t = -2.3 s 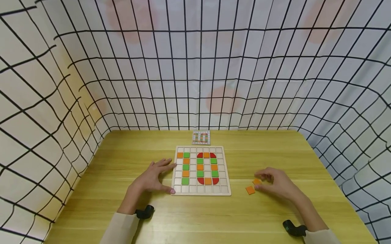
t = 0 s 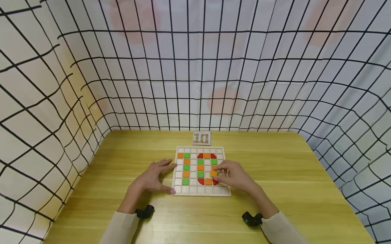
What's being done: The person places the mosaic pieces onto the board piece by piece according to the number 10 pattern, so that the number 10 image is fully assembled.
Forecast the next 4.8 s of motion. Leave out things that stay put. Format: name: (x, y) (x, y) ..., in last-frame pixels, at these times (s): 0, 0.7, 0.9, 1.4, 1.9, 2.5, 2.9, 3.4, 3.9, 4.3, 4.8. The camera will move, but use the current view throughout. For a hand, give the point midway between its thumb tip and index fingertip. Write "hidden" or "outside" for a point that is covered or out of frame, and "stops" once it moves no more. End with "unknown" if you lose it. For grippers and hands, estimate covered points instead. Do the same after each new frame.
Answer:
orange square mosaic tile: (214, 174) (184, 180) (181, 181) (178, 182) stops
right hand: (216, 175) (187, 180) (184, 181) (181, 182) (181, 182) (194, 177) (212, 174) (233, 177) (244, 182) (249, 188) (250, 189)

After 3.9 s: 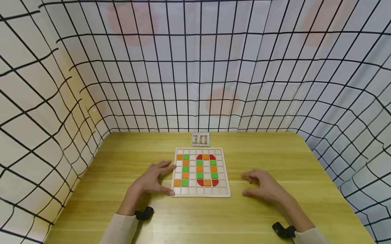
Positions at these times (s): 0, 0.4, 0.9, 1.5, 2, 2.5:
orange square mosaic tile: (249, 191) (249, 191) (249, 191) (245, 185) (231, 177) (208, 177)
right hand: (244, 183) (248, 189) (249, 190) (245, 185) (231, 178) (210, 178)

